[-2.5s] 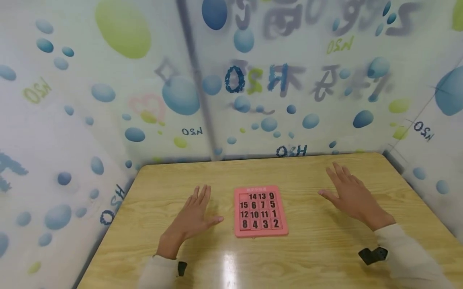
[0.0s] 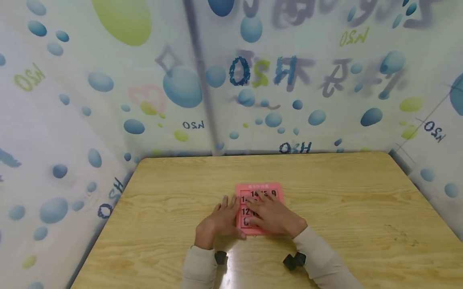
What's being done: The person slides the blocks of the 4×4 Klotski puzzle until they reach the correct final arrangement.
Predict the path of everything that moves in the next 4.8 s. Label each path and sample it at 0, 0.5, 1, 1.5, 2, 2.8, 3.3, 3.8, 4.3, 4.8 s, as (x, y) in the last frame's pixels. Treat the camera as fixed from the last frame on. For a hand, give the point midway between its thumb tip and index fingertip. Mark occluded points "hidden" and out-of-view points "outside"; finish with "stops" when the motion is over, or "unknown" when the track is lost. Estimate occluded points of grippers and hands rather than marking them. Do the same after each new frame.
right hand: (242, 210) (241, 207) (242, 205) (243, 222) (242, 224) (242, 218) (242, 215) (242, 214) (239, 224) (243, 234)

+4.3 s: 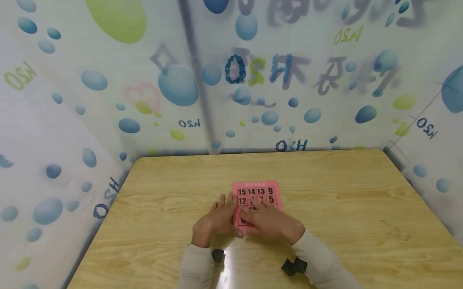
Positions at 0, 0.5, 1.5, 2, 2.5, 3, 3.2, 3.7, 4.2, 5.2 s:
pink tile number 8: (242, 220) (243, 219) (243, 214) (243, 211) stops
pink tile number 4: hidden hidden hidden hidden hidden hidden (253, 220) (252, 219) (248, 220) (243, 220)
right hand: (236, 222) (239, 232) (240, 224) (239, 218) (238, 218) (249, 226) (251, 229) (250, 231) (246, 232) (242, 233)

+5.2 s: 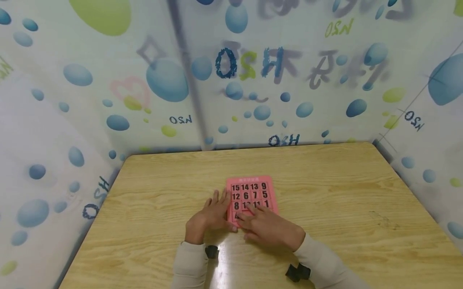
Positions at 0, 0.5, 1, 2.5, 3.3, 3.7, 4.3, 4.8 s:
pink tile number 3: hidden hidden (257, 215) (257, 215) (252, 215) (248, 216) stops
right hand: (236, 229) (236, 228) (252, 223) (255, 227) (251, 227) (247, 227) (244, 226) (253, 220)

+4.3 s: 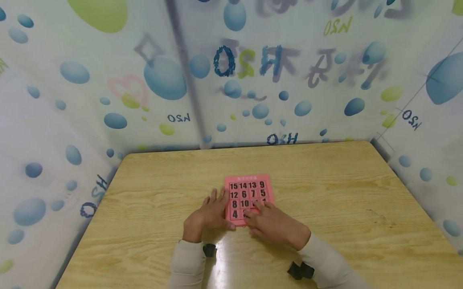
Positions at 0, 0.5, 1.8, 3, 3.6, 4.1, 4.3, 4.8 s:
right hand: (242, 225) (251, 219) (256, 223) (260, 210) (260, 212) (259, 213) (261, 214) (262, 218)

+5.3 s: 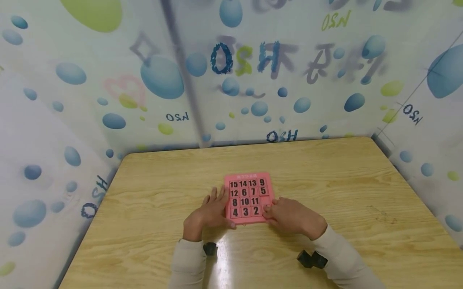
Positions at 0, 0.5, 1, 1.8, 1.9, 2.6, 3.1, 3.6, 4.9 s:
right hand: (262, 220) (263, 221) (263, 195) (260, 202) (260, 202) (261, 205) (261, 208) (264, 213) (261, 202)

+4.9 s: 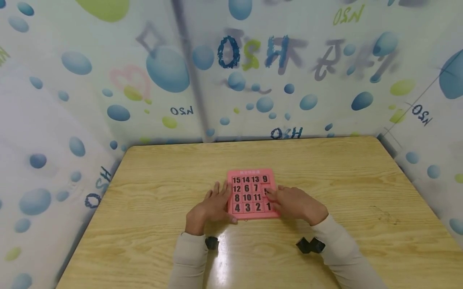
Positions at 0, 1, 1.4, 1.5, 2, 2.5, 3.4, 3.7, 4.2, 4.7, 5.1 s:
pink tile number 2: (258, 207) (258, 207) (258, 207) (258, 207) (258, 207) (258, 207) (260, 207) (263, 207) (267, 207) stops
pink tile number 1: (268, 206) (268, 206) (269, 206) (269, 205) (268, 200) (267, 196) stops
right hand: (264, 199) (264, 204) (266, 217) (267, 218) (266, 210) (265, 206) (258, 217) (261, 216) (264, 216) (267, 216) (254, 217)

